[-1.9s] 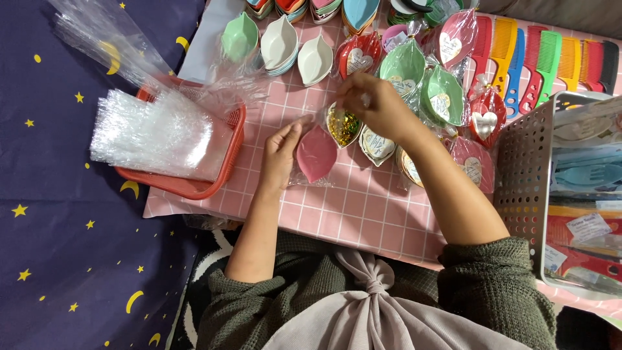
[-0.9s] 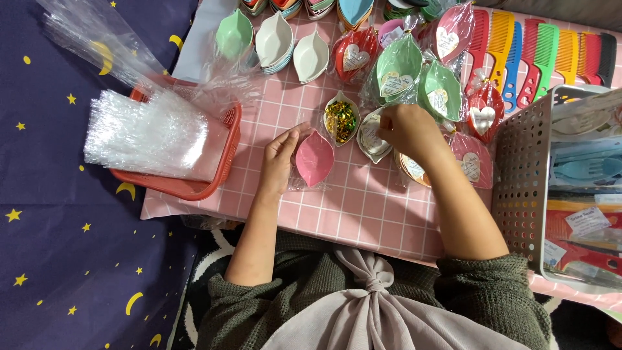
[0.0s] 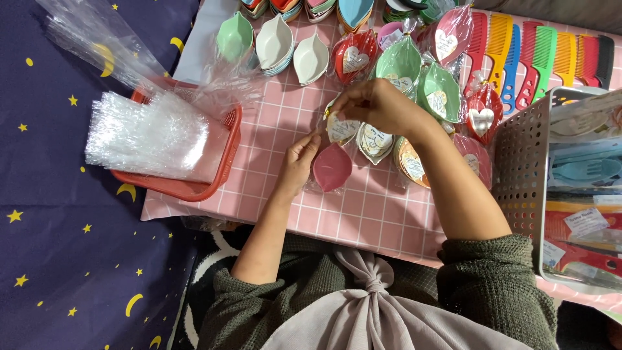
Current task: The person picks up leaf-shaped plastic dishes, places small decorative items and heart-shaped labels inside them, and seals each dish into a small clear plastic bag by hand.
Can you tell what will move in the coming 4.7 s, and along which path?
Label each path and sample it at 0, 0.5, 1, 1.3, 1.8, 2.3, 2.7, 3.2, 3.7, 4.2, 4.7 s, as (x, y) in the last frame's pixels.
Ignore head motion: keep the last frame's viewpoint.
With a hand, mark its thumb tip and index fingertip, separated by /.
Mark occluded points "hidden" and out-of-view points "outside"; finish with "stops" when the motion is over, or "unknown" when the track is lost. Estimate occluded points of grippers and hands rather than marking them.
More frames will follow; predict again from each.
pink leaf-shaped dish in a clear plastic bag: (331, 166) (331, 165) (330, 148) (337, 145) (341, 147) (357, 149) (356, 155) (351, 166) (359, 164) (367, 158) (349, 146)
heart-shaped paper label: (342, 127) (334, 154) (333, 157) (340, 151) (342, 156) (349, 160) (354, 163) (348, 171) (358, 170) (366, 163) (350, 152)
left hand: (318, 137)/(326, 126) (317, 136)/(328, 124) (301, 123)/(307, 100) (311, 114)/(321, 104) (322, 115)/(333, 110) (341, 132)/(344, 120) (340, 134)/(341, 129) (355, 140)/(358, 132) (351, 141)/(355, 142) (356, 149)/(354, 134) (327, 122)/(326, 119)
right hand: (339, 117)/(330, 111) (327, 123)/(326, 130) (347, 119)/(345, 108) (361, 105)/(356, 102) (371, 106)/(374, 95) (360, 127)/(356, 121) (361, 126)/(351, 127) (362, 130)/(357, 136) (359, 143)/(357, 137) (356, 140)/(354, 133) (339, 127)/(339, 118)

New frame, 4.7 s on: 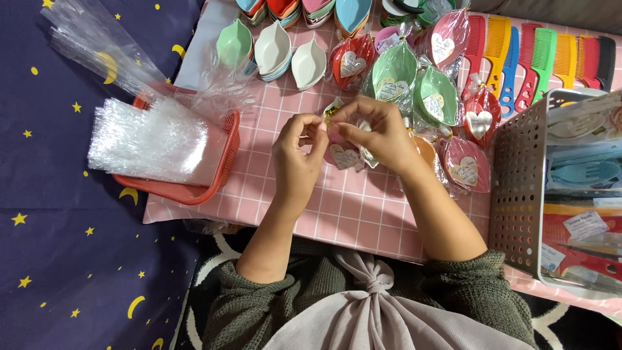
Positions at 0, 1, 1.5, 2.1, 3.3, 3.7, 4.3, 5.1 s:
pink leaf-shaped dish in a clear plastic bag: (343, 151) (342, 149) (338, 149) (341, 146) (351, 136) (341, 140) (328, 146) (311, 149)
heart-shaped paper label: (344, 157) (342, 154) hidden hidden (352, 140) (341, 145) (326, 153) (316, 157)
left hand: (321, 126)/(320, 123) (317, 122)/(318, 119) (321, 117)/(320, 122) (329, 118)/(327, 117) (338, 103)/(336, 107) (342, 110)/(343, 109) (335, 120)/(340, 97) (295, 122)/(309, 121)
right hand: (333, 132)/(333, 123) (328, 122)/(328, 109) (329, 121)/(325, 116) (338, 111)/(328, 110) (347, 107)/(348, 99) (352, 108)/(349, 105) (337, 113)/(335, 111) (348, 118)/(359, 129)

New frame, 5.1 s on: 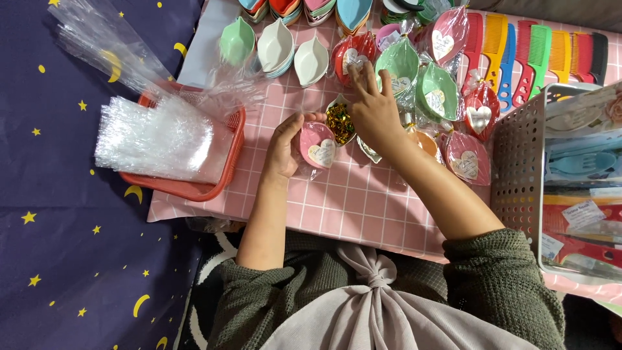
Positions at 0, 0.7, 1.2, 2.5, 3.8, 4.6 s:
pink leaf-shaped dish in a clear plastic bag: (317, 145) (314, 156) (324, 156) (354, 156) (350, 186) (364, 192)
heart-shaped paper label: (322, 153) (316, 167) (323, 164) hidden (350, 192) (363, 202)
gold twist tie: hidden hidden (342, 126) (348, 135) hidden (368, 163)
left hand: (301, 118)/(315, 117) (310, 116)/(320, 124) (330, 116)/(337, 119) (350, 139)/(351, 133) (349, 155)/(351, 151) (358, 158)/(366, 160)
right hand: (351, 114)/(362, 124) (349, 114)/(355, 121) (341, 132)/(351, 130) (347, 142)/(353, 138) (356, 163)/(357, 166) (371, 162)/(367, 163)

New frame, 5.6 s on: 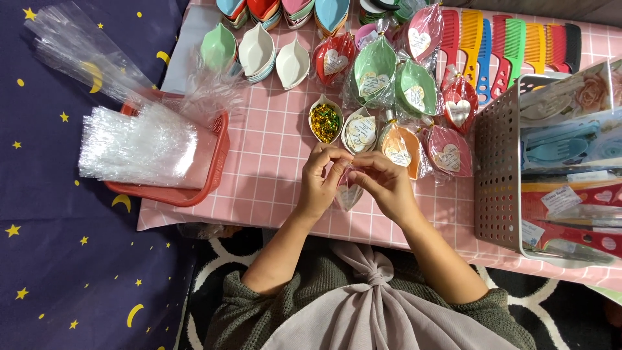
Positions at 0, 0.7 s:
pink leaf-shaped dish in a clear plastic bag: (348, 190) (368, 176)
gold twist tie: (350, 167) (368, 143)
left hand: (346, 156)/(351, 159) (364, 156)/(360, 153)
right hand: (346, 176)/(346, 162) (376, 153)/(370, 138)

